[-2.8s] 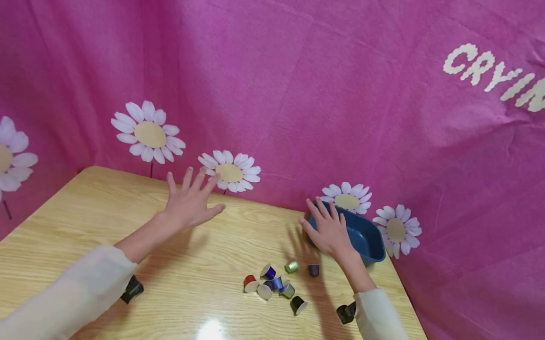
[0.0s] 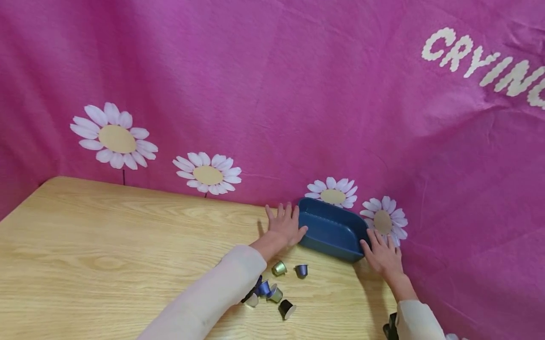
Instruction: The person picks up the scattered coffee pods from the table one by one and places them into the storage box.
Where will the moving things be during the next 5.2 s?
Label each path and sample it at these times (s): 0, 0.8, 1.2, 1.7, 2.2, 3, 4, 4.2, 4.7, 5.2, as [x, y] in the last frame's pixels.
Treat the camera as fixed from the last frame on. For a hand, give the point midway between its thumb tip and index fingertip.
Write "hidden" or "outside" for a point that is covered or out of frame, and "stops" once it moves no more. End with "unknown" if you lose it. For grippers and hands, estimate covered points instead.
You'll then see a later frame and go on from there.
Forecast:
blue plastic storage box: [333, 230] [333, 230] [331, 230] [328, 231] [324, 231] [313, 223] [282, 221] [274, 220] [260, 222] [247, 225]
left hand: [303, 214] [300, 212] [298, 214] [297, 216] [293, 214] [280, 205] [246, 206] [237, 207] [222, 208] [209, 213]
right hand: [364, 232] [366, 233] [362, 237] [362, 239] [359, 238] [351, 229] [325, 222] [320, 222] [308, 221] [296, 224]

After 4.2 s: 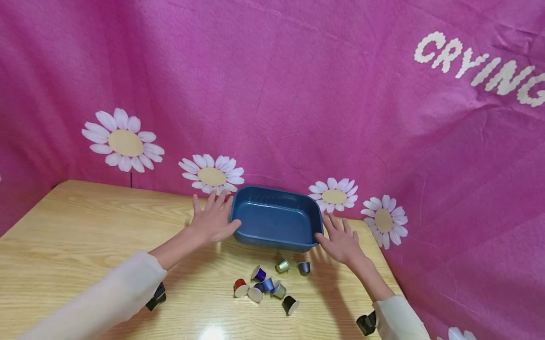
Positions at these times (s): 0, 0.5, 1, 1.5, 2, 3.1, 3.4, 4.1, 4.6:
blue plastic storage box: [277, 218] [263, 219] [250, 223] [240, 225] [233, 228] [225, 233] stops
left hand: [241, 206] [226, 208] [214, 212] [203, 215] [197, 219] unknown
right hand: [321, 221] [310, 220] [298, 223] [288, 223] [281, 225] [273, 231] unknown

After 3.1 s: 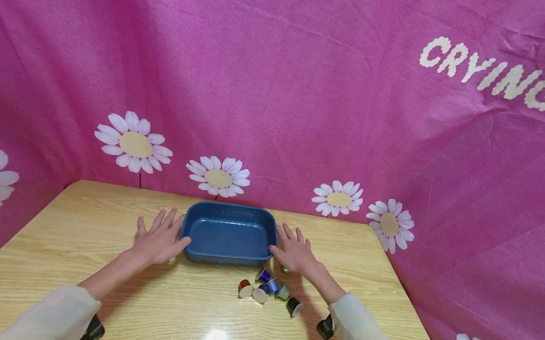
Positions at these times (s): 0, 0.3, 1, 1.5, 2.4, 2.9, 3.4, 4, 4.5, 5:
slate-blue coffee pod: hidden hidden hidden hidden [307, 270] [309, 268] [309, 265] [309, 252] [294, 238] [268, 226]

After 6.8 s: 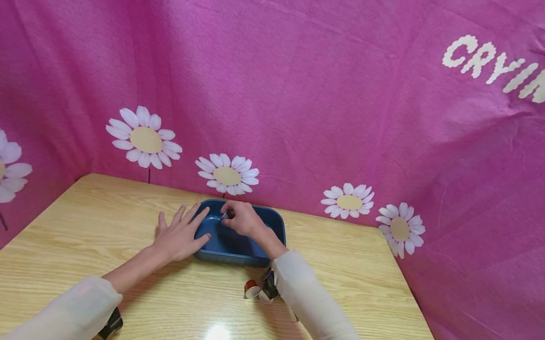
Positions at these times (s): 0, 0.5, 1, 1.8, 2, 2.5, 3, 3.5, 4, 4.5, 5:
right hand: [228, 215] [227, 220] [225, 222] [227, 220] [233, 219] [264, 212] [289, 224] [292, 248] [290, 258] [291, 263] [291, 265]

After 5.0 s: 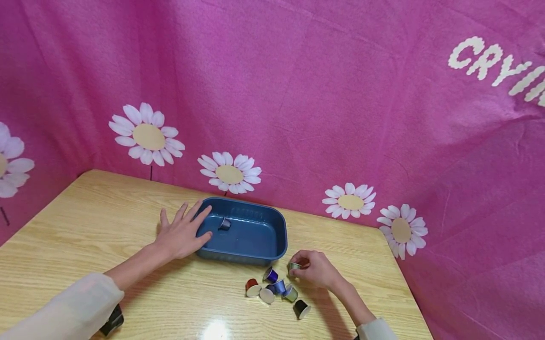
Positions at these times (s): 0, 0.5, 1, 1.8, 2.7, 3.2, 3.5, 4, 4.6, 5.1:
metallic green coffee pod: [295, 267] [299, 257] [299, 237] [277, 223] [249, 222] [243, 226] [240, 228] [238, 223] [238, 219] [238, 219]
right hand: [293, 265] [297, 255] [296, 237] [274, 224] [249, 223] [244, 225] [241, 227] [239, 224] [239, 219] [239, 218]

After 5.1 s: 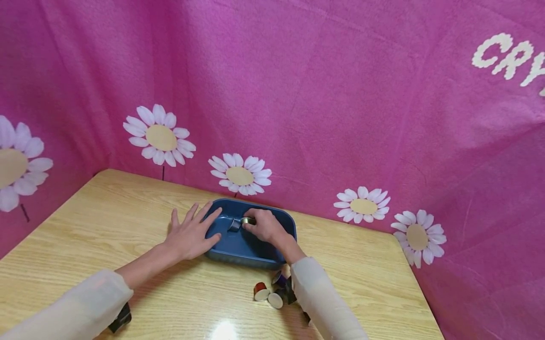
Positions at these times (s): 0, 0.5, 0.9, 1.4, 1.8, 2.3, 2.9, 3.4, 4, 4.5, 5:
metallic green coffee pod: [299, 300] [299, 300] [299, 300] [299, 300] [299, 300] [299, 300] [300, 300] [301, 297] [307, 287] [312, 265] [304, 246]
right hand: [248, 220] [265, 213] [287, 221] [301, 259] [299, 284] [299, 296] [300, 297] [301, 294] [308, 283] [312, 263] [305, 244]

